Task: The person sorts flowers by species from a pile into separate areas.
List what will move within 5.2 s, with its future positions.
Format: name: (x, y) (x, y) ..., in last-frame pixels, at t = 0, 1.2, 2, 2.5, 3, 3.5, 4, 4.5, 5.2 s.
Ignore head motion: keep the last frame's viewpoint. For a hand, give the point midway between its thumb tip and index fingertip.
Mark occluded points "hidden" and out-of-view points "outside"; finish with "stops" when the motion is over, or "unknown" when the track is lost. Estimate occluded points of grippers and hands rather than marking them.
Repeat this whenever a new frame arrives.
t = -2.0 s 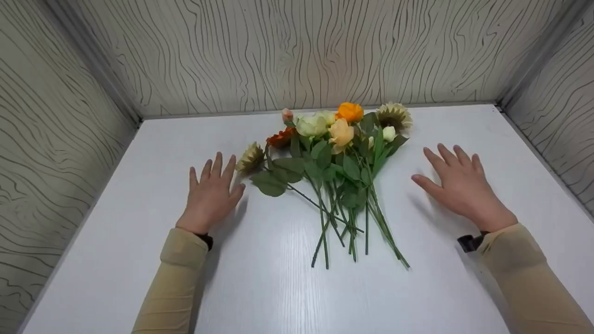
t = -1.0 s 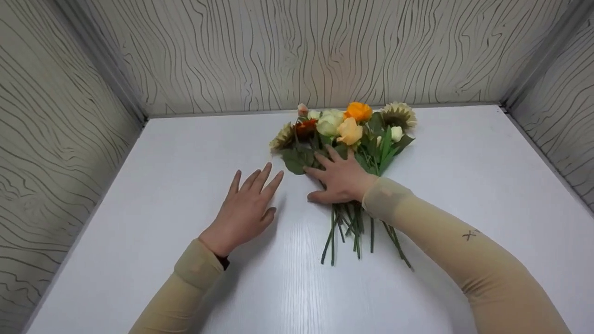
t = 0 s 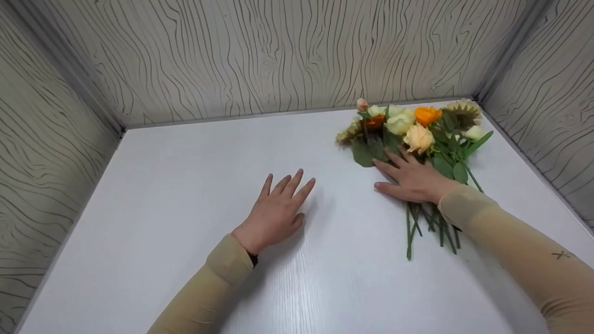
orange rose: hidden (468, 149) (479, 124) (309, 144) (287, 143) (286, 144) (167, 160) (158, 177) (157, 171)
left hand: (314, 205) (310, 199) (318, 193) (334, 176) (320, 171) (310, 172) (177, 183) (162, 199) (233, 171)

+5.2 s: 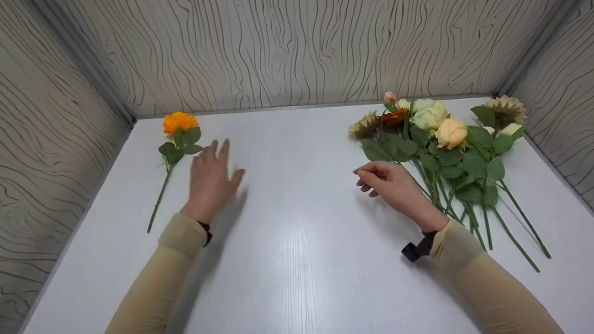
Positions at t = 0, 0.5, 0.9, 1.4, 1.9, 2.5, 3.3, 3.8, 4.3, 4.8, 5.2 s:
peach rose: (492, 172) (492, 172) (498, 165) (505, 157) (371, 130) (314, 124) (208, 142) (180, 165) stops
left hand: (242, 164) (380, 221) (425, 254) (414, 234) (366, 173) (338, 157) (216, 162) (184, 180) (185, 185) (239, 163) (319, 186)
right hand: (365, 183) (494, 182) unknown

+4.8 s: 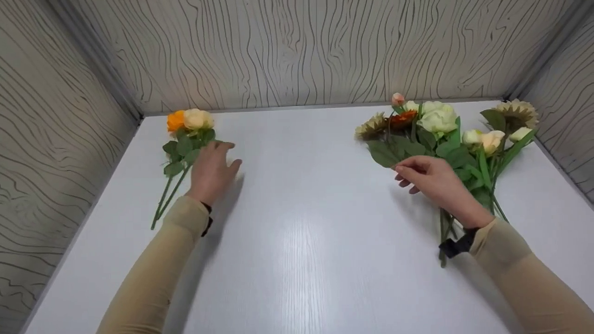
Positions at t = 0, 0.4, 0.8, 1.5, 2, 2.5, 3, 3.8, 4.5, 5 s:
cream sunflower: (506, 132) (506, 132) (506, 132) (506, 145) (500, 127) (435, 119) (342, 143) (338, 142) (338, 145) (262, 145)
left hand: (245, 162) (325, 187) (392, 236) (407, 247) (391, 223) (374, 197) (354, 172) (350, 172) (346, 174) (272, 165)
right hand: (401, 178) (473, 169) (500, 180) (497, 184) (490, 162) (430, 171) (357, 202) (347, 206) (345, 206) (349, 197)

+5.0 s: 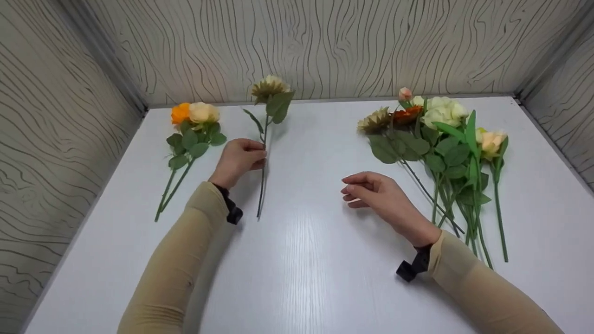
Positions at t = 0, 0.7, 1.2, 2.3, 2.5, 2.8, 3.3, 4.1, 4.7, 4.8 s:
white tulip: (475, 168) (475, 168) (475, 168) (475, 168) (475, 168) (474, 167) (505, 138) (386, 131) (389, 146) (384, 149)
left hand: (275, 159) (264, 165) (258, 157) (417, 234) (427, 252) (425, 249) (413, 229) (388, 202) stops
right hand: (352, 193) (352, 195) (364, 191) (484, 176) (483, 178) (487, 177) (509, 158) (397, 157) (396, 160) (392, 162)

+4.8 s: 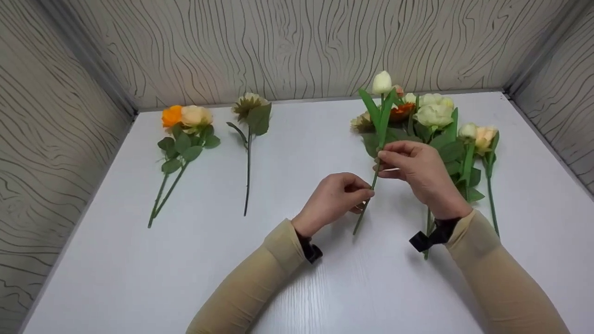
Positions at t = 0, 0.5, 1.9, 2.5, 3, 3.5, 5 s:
white tulip: (380, 150) (346, 142) (331, 146) stops
pink-tinged tulip: (489, 179) (489, 179) (489, 179) (491, 181) (492, 157) (494, 129) (358, 149)
left hand: (380, 203) (352, 189) (337, 167) (426, 219) (446, 255) (419, 212) (360, 191)
right hand: (386, 161) (392, 152) (472, 162) (495, 185) unknown

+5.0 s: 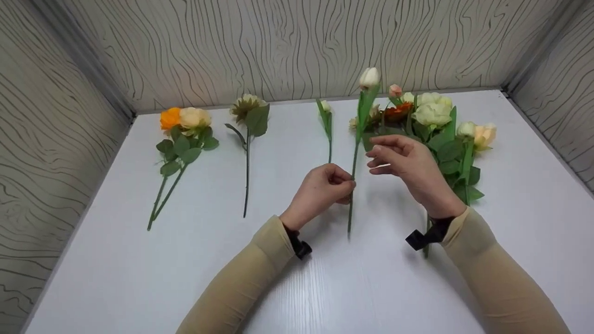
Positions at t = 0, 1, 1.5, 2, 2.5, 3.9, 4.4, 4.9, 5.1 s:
pink-tinged tulip: (356, 148) (316, 150) stops
white tulip: (466, 184) (466, 184) (466, 184) (466, 184) (466, 184) (474, 151) (383, 143) (375, 147) (375, 147)
left hand: (360, 191) (324, 175) (327, 177) (325, 172) (390, 192) (414, 219) (385, 200) (380, 201) (380, 200)
right hand: (380, 154) (384, 153) (381, 156) (401, 150) (470, 153) (474, 158) (390, 154) (380, 160) (380, 160)

